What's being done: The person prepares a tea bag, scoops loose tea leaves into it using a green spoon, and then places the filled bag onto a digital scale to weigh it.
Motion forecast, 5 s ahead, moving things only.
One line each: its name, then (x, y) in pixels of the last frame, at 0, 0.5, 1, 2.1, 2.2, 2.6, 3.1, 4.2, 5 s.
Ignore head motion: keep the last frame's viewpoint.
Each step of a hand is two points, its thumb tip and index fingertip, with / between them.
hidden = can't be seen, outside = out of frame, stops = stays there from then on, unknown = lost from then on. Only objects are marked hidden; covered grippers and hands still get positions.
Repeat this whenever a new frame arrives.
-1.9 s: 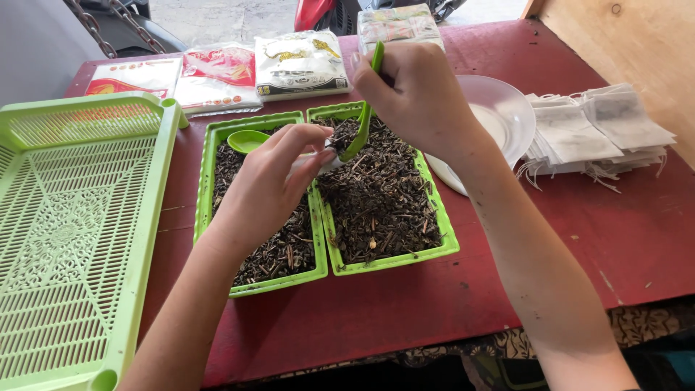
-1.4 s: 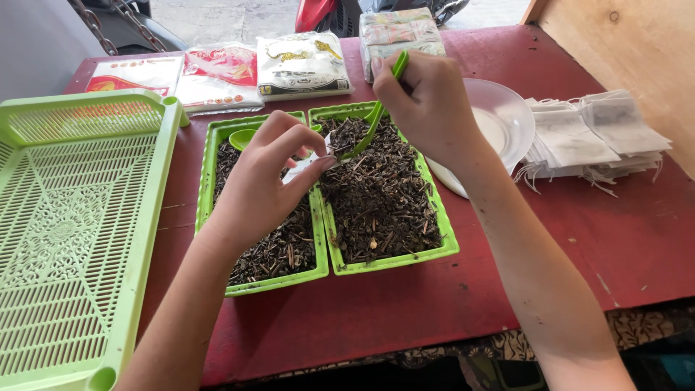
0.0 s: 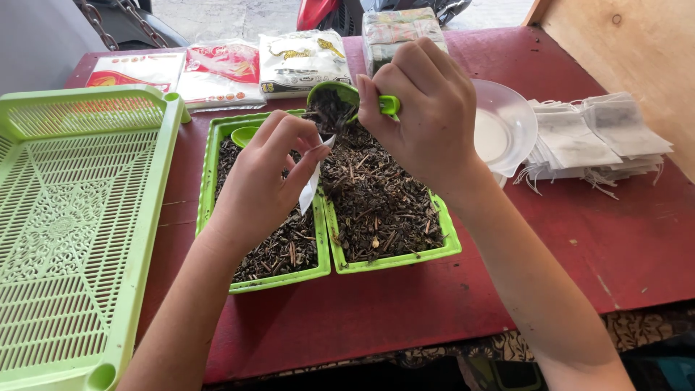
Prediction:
green plastic spoon: (347, 98) (370, 88) (379, 111) (361, 145) stops
white drawstring tea bag: (312, 176) (317, 148) (302, 141) (307, 150) (308, 149) (321, 148) (328, 138) (316, 146) (322, 147)
left hand: (324, 150)/(316, 143) (312, 143)/(307, 136) (275, 116)/(257, 116) (289, 125)/(275, 122) (299, 129)/(283, 126) (313, 145)/(318, 112) (316, 147)/(298, 150) (323, 160)/(309, 132) (311, 160)/(310, 148)
right hand: (360, 74)/(386, 99) (401, 48)/(415, 89) (395, 68)/(414, 107) (334, 128)/(335, 126) (333, 129)/(334, 126) (335, 127)/(333, 120) (342, 117)/(340, 111) (328, 150)/(330, 146) (339, 160)/(326, 153)

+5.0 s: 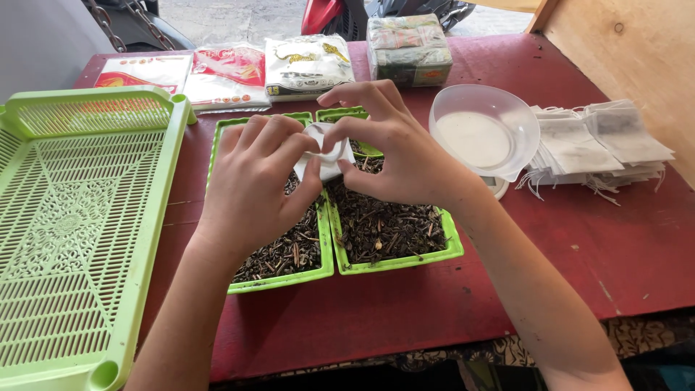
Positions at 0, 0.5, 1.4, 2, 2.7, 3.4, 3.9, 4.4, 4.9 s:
green plastic spoon: (370, 149) (370, 149) (388, 129) (389, 107) (387, 136) (387, 124) (386, 142) (386, 120) (381, 126)
white drawstring tea bag: (327, 151) (327, 151) (316, 149) (308, 147) stops
left hand: (316, 163)/(315, 152) (308, 164)/(310, 149) (287, 154)/(282, 132) (275, 142)/(268, 122) (273, 141)/(263, 123) (273, 140)/(263, 123) (273, 139)/(264, 124) (275, 140)/(265, 123) (280, 144)/(276, 130)
right hand: (343, 164)/(331, 157) (367, 149)/(341, 121) (401, 122)/(413, 126) (413, 113)/(399, 99) (401, 134)/(386, 134) (411, 120)/(398, 114) (400, 138)/(394, 133) (398, 119)/(397, 115) (392, 121)/(398, 123)

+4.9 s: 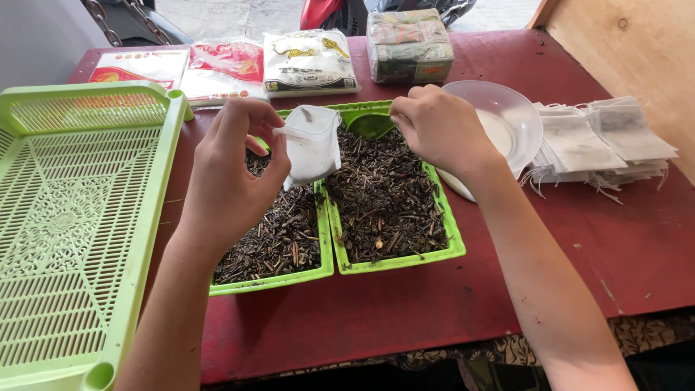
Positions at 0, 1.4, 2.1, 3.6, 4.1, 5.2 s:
green plastic spoon: (384, 123) (381, 144) (393, 126) (396, 112) (390, 135) (380, 139)
left hand: (281, 140)/(277, 126) (287, 142)/(278, 123) (297, 141)/(283, 121) (289, 138)/(284, 127) stops
right hand: (395, 117)/(400, 120) (391, 136)/(392, 152) (403, 116)/(408, 135) (418, 112)/(411, 115) (402, 131)/(391, 137) (397, 136)/(383, 137)

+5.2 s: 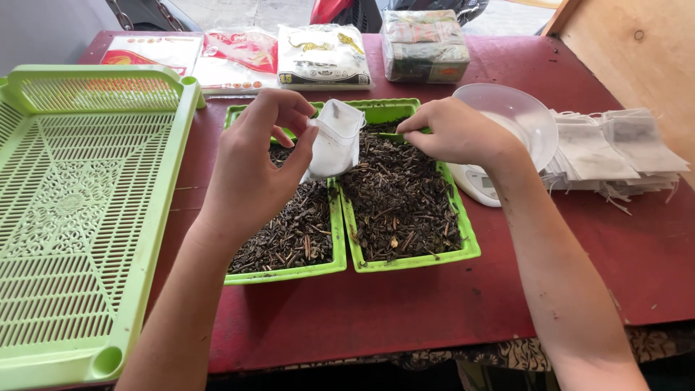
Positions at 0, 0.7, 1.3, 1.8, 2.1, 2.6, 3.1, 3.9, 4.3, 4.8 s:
green plastic spoon: (395, 137) (396, 144) (402, 142) (405, 133) (409, 126) (414, 110) (399, 99) (404, 109) (394, 114) (387, 104)
left hand: (312, 131)/(308, 119) (311, 128)/(305, 115) (309, 127)/(304, 114) (309, 126)/(303, 115) (315, 129)/(309, 116) (316, 132)/(308, 113) (320, 130)/(315, 124) (328, 119)/(328, 118) (328, 122)/(328, 122) (328, 124)/(326, 124)
right hand: (412, 135)/(397, 136) (407, 140)/(397, 147) (407, 135)/(404, 148) (411, 123)/(408, 135) (418, 116)/(428, 137) (431, 98)/(425, 108) (412, 80)/(410, 91) (414, 97)/(409, 101) (400, 102)/(395, 105) (379, 86)/(382, 101)

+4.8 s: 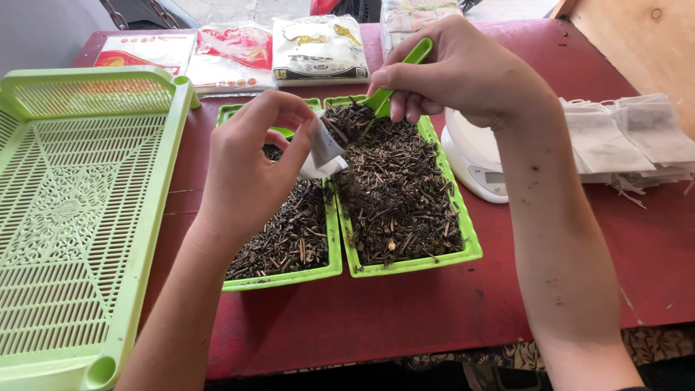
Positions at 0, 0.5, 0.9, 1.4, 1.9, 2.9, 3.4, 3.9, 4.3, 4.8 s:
green plastic spoon: (377, 100) (369, 78) (353, 65) (330, 76) (345, 65) (362, 59) (393, 87) (388, 120) stops
white drawstring tea bag: (324, 149) (330, 150) (331, 147) (329, 146) (327, 145) (324, 142) (313, 133) (311, 136) (311, 132) (332, 107)
left hand: (313, 123)/(311, 123) (323, 119)/(316, 118) (321, 110)/(314, 114) (315, 110)/(308, 113) (309, 114)/(302, 113) (304, 128)/(297, 125) (287, 108)/(272, 108) (267, 99)/(253, 104) (264, 97)/(251, 98) (275, 95)/(262, 94)
right hand: (367, 81)/(371, 97) (355, 17)/(368, 46) (331, 27)/(334, 38) (317, 38)/(324, 47) (343, 22)/(342, 22) (358, 10)/(395, 48) (393, 41)/(417, 46) (389, 86)/(409, 86) (361, 63)/(366, 95) (341, 89)/(353, 84)

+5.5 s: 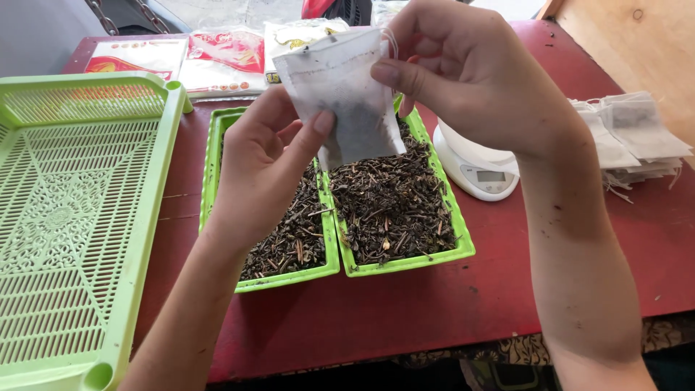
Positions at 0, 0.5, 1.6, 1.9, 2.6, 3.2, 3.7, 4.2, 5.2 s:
white drawstring tea bag: (343, 100) (341, 119) (334, 143) (326, 148) (333, 144) (334, 143) (330, 149) (332, 147) (345, 150)
left hand: (326, 120)/(330, 102) (325, 127)/(331, 116) (316, 128)/(312, 116) (307, 117)/(307, 114) (315, 132)/(315, 129) (310, 132)/(311, 117) (307, 127)/(304, 120) (310, 130)/(311, 119) (323, 155)/(313, 145)
right hand: (375, 76)/(392, 63) (363, 117)/(376, 112) (357, 134)/(362, 126) (356, 138)/(365, 135) (360, 122)/(363, 119) (359, 122)/(360, 120) (360, 123)/(365, 121) (366, 118)/(373, 109) (369, 110)/(369, 115)

